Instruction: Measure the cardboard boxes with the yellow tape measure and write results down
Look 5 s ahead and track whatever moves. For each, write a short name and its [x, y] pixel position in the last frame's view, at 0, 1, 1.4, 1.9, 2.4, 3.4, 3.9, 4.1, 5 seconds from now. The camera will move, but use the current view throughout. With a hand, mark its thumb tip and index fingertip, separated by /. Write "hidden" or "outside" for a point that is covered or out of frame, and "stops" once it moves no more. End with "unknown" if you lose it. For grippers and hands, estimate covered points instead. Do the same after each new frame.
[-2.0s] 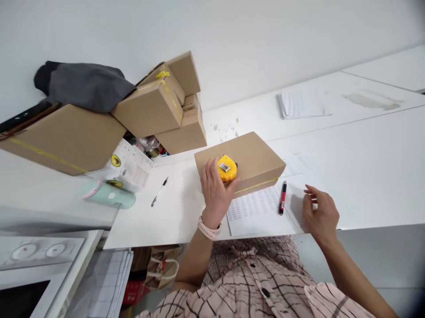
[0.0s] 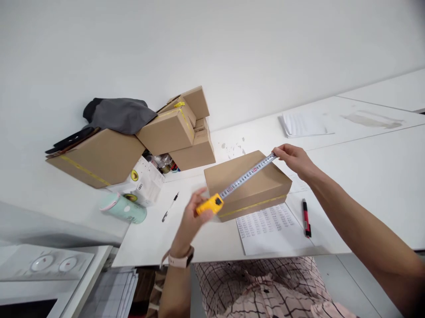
yellow tape measure: [211, 206] [281, 222] [210, 232] [204, 195] [267, 251] [260, 254] [267, 262] [274, 269] [228, 185]
cardboard box with yellow tape: [247, 184] [247, 184] [247, 184] [249, 176] [247, 178] [248, 192] [246, 182] stops
left hand: [216, 209]/[210, 190] [289, 225]/[282, 211] [218, 233]/[206, 217] [216, 197]/[206, 184] [284, 268]/[268, 239] [275, 276]/[259, 240] [280, 281]/[268, 242] [285, 289]/[278, 248] [241, 193]/[225, 170]
right hand: [270, 149]/[273, 156] [239, 149]/[244, 154] [292, 165]/[279, 166] [263, 147]/[261, 152] [264, 153]/[247, 151] [263, 178]/[265, 167] [308, 188]/[291, 174] [373, 193]/[324, 190] [298, 213]/[304, 207]

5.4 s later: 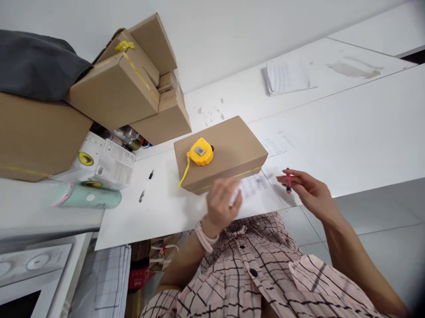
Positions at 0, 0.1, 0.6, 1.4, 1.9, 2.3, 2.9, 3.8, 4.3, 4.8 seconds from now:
red and black pen: [289, 180] [303, 187] [297, 197] [289, 189] [291, 189] [290, 189] [290, 188] [292, 188] [292, 189] [277, 178]
left hand: [239, 190]/[241, 180] [261, 210]/[263, 203] [265, 215]/[269, 201] [260, 213]/[264, 201] [262, 213]/[264, 201] [263, 213]/[264, 202] [262, 213]/[264, 201] [262, 212]/[264, 201] [262, 213]/[264, 202] [235, 192]/[241, 183]
right hand: [287, 180]/[281, 174] [291, 183]/[293, 179] [263, 186]/[269, 191] [260, 184]/[272, 194] [261, 184]/[272, 193] [261, 184]/[272, 193] [263, 184]/[273, 193] [265, 184]/[275, 192] [265, 184]/[275, 192] [285, 171]/[276, 164]

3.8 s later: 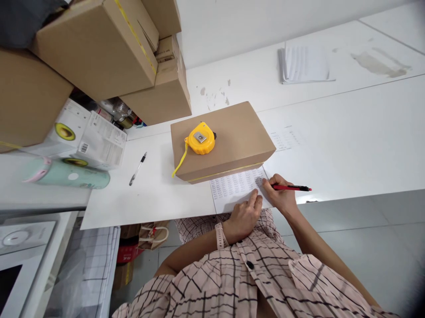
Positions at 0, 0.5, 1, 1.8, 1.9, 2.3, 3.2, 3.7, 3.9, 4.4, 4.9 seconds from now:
yellow tape measure: [201, 139] [201, 139] [201, 139] [230, 190] [192, 175] [138, 152] [174, 171] [242, 192] [250, 201] [186, 202] [165, 174]
red and black pen: [291, 187] [291, 188] [276, 174] [280, 182] stops
cardboard box with yellow tape: [222, 141] [222, 141] [222, 141] [222, 141] [222, 141] [222, 141] [222, 141] [222, 141] [222, 141] [222, 141] [224, 154]
left hand: [256, 207]/[259, 196] [255, 208]/[260, 197] [236, 188]/[244, 179] [233, 209]/[218, 163] [188, 185]/[177, 153] [122, 150]/[131, 143] [171, 183]/[169, 159] [244, 212]/[250, 188] [251, 218]/[255, 192] [195, 213]/[178, 187] [163, 186]/[156, 161]
right hand: [263, 180]/[272, 189] [264, 179]/[273, 189] [286, 169]/[278, 160] [278, 170]/[262, 168] [292, 151]/[285, 147] [267, 109]/[272, 113] [256, 102]/[259, 114] [212, 103]/[217, 110] [211, 109]/[222, 118] [282, 108]/[263, 119] [260, 121]/[258, 118]

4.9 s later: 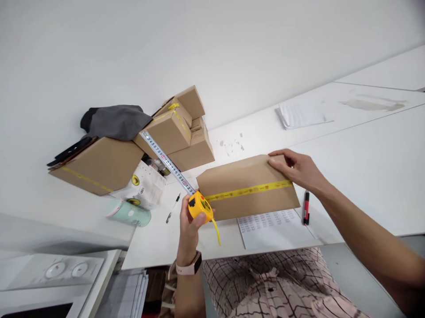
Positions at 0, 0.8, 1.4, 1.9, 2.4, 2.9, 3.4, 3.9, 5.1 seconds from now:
yellow tape measure: [200, 207] [277, 262] [273, 225] [273, 251] [270, 253] [277, 255] [236, 206] [220, 171] [220, 171]
red and black pen: [306, 208] [306, 208] [306, 208] [306, 208] [306, 208] [306, 208] [305, 205] [311, 206] [326, 215]
cardboard box with yellow tape: [248, 188] [241, 183] [240, 185] [242, 191] [238, 175] stops
left hand: [204, 210]/[197, 194] [299, 293]/[278, 251] [292, 240]/[272, 212] [290, 275]/[268, 230] [286, 277]/[265, 234] [291, 280]/[267, 230] [248, 215]/[227, 194] [229, 179]/[221, 167] [302, 247]/[305, 232]
right hand: [268, 161]/[268, 159] [259, 154]/[240, 152] [257, 154]/[241, 154] [252, 165]/[252, 155] [268, 187]/[261, 178] [297, 215]/[290, 213] [299, 205]/[311, 199] [314, 205]/[305, 199] [294, 211]/[307, 221]

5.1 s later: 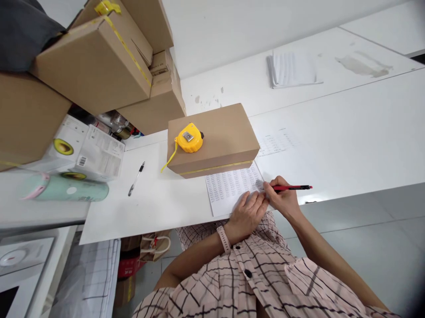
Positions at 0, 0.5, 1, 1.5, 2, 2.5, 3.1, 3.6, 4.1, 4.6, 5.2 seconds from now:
yellow tape measure: [190, 138] [190, 138] [190, 138] [190, 138] [190, 138] [190, 138] [190, 138] [190, 138] [190, 138] [193, 138] [226, 199]
red and black pen: [292, 187] [289, 188] [291, 187] [290, 186] [291, 186] [292, 186] [291, 187] [292, 187] [289, 180] [265, 170] [265, 170]
left hand: [262, 212]/[267, 199] [263, 212]/[267, 199] [262, 212]/[267, 199] [262, 212]/[267, 199] [262, 212]/[267, 199] [262, 212]/[267, 199] [262, 211]/[267, 199] [263, 212]/[267, 199] [265, 215]/[269, 201] [201, 143]/[189, 126] [233, 215]/[221, 182]
right hand: [263, 182]/[272, 190] [262, 182]/[271, 190] [263, 182]/[272, 190] [263, 182]/[272, 190] [264, 182]/[273, 189] [265, 182]/[273, 189] [265, 182]/[274, 189] [265, 182]/[273, 189] [285, 173]/[281, 166] [289, 173]/[283, 166] [259, 190]/[241, 187]

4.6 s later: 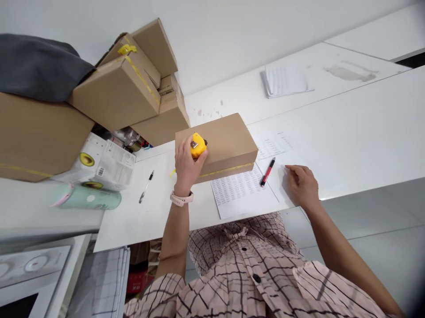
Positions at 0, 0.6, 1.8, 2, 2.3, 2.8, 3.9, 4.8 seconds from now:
yellow tape measure: [197, 146] [231, 200] [151, 154] [152, 156] [166, 152] [186, 177] [223, 203] [224, 202]
left hand: [204, 149]/[194, 135] [237, 211]/[225, 182] [144, 153]/[150, 149] [146, 152]/[153, 150] [157, 148]/[165, 147] [183, 188]/[183, 165] [229, 218]/[218, 191] [231, 221]/[221, 190]
right hand: [291, 173]/[284, 167] [259, 187]/[244, 186] [260, 116]/[261, 124] [245, 121]/[251, 129] [239, 125]/[244, 128] [244, 106]/[246, 115] [235, 96]/[230, 105] [237, 113]/[230, 119]

